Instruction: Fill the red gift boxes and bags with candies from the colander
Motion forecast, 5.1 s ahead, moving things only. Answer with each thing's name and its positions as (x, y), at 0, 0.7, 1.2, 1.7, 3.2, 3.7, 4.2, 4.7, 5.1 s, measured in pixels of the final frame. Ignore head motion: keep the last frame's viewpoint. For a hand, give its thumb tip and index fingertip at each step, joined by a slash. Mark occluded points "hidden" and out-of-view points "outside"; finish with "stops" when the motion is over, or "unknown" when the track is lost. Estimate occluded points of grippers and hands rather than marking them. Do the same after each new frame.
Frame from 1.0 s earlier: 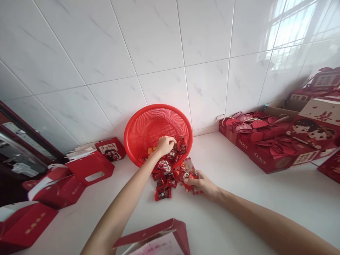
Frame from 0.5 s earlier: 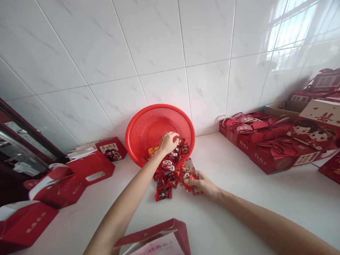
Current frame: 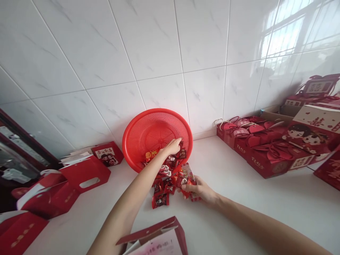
bunch of candy and snack packets: (186, 180) (187, 180) (188, 181) (188, 181) (187, 181) (187, 181) (188, 182) (184, 173) (183, 143)
red and white candy packet: hidden hidden (166, 143) (152, 147) (152, 147) (161, 161) (174, 177) (172, 185) (165, 157)
left hand: (179, 147)/(183, 138) (175, 140)/(175, 139) (163, 141)/(163, 141) (154, 143)/(153, 144) (158, 144)/(158, 142) (164, 162)/(161, 151) (174, 184)/(175, 168) (173, 187)/(173, 178) outside
right hand: (181, 187)/(182, 187) (181, 188)/(182, 187) (181, 187)/(183, 186) (181, 187)/(184, 185) (181, 188)/(183, 187) (183, 192)/(181, 189) (181, 190)/(181, 187) (175, 185)/(183, 182) (168, 157)/(180, 151)

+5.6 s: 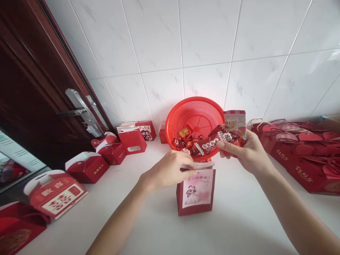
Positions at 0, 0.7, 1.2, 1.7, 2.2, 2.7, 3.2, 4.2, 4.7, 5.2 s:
red gift bag with wedding couple picture: (195, 189) (204, 177) (208, 185) stops
bunch of candy and snack packets: (231, 132) (232, 136) (225, 157) (215, 150) (215, 152) (219, 144) (211, 146) (203, 155) (217, 142) (204, 156)
red and white candy packet: (206, 146) (209, 149) (212, 172) hidden hidden hidden hidden hidden hidden hidden
left hand: (197, 172)/(199, 176) (205, 184)/(206, 165) (209, 189)/(210, 167) (208, 183)/(210, 162) (207, 182)/(210, 161) (208, 181)/(209, 163) (211, 174)/(212, 167) (205, 173)/(210, 159) (205, 175)/(207, 160) (206, 177)/(208, 159)
right hand: (217, 142)/(223, 143) (217, 149)/(220, 144) (217, 170)/(212, 160) (208, 161)/(208, 155) (219, 165)/(212, 161) (210, 156)/(214, 156) (199, 152)/(205, 152) (206, 163)/(212, 161) (215, 142)/(213, 142) (210, 158)/(212, 164)

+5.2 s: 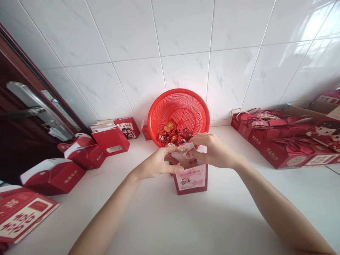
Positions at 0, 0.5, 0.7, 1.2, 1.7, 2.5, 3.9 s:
red gift bag with wedding couple picture: (191, 176) (191, 177) (191, 177) (191, 177) (191, 177) (191, 177) (190, 168)
bunch of candy and snack packets: (185, 149) (185, 159) hidden hidden hidden hidden hidden
left hand: (187, 170)/(191, 152) (186, 171)/(189, 149) (186, 171)/(189, 150) (186, 171)/(190, 150) (187, 171)/(190, 151) (187, 170)/(190, 150) (185, 154)/(185, 144)
right hand: (191, 151)/(193, 156) (192, 155)/(187, 160) (188, 154)/(187, 160) (190, 159)/(184, 166) (189, 159)/(182, 160) (193, 158)/(185, 166) unknown

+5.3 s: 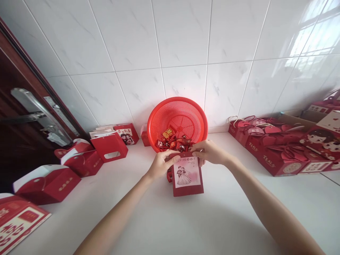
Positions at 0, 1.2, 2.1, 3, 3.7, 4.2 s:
left hand: (182, 157)/(182, 153) (182, 158)/(184, 157) (183, 158)/(184, 158) (183, 165)/(185, 163) (179, 157)/(180, 163) (179, 158)/(180, 163)

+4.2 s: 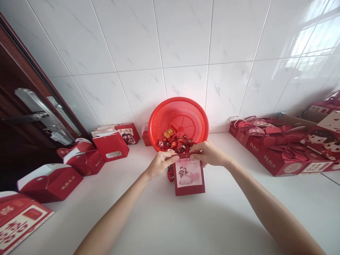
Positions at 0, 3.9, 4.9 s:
red double happiness gift box: (20, 221) hidden (187, 199)
right hand: (192, 157)/(192, 159) (184, 227)/(182, 191) (194, 200)/(187, 189)

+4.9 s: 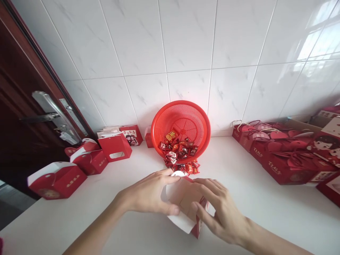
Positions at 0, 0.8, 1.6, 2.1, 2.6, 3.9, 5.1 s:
red double happiness gift box: (187, 204) (178, 223) stops
handful of red wrapped candies: (185, 168) (185, 168) (177, 173) (175, 175) (175, 174) (181, 177) (180, 164)
left hand: (177, 214)/(186, 182) (170, 171)/(172, 168) (169, 167)/(167, 167) (169, 172)/(171, 168) (166, 173)/(171, 170) (186, 184)/(186, 179) (183, 166)/(183, 158)
right hand: (193, 205)/(187, 193) (201, 177)/(198, 179) (193, 173)/(189, 173) (193, 173)/(190, 175) (194, 174)/(189, 174) (186, 182)/(185, 180) (187, 179)/(187, 172)

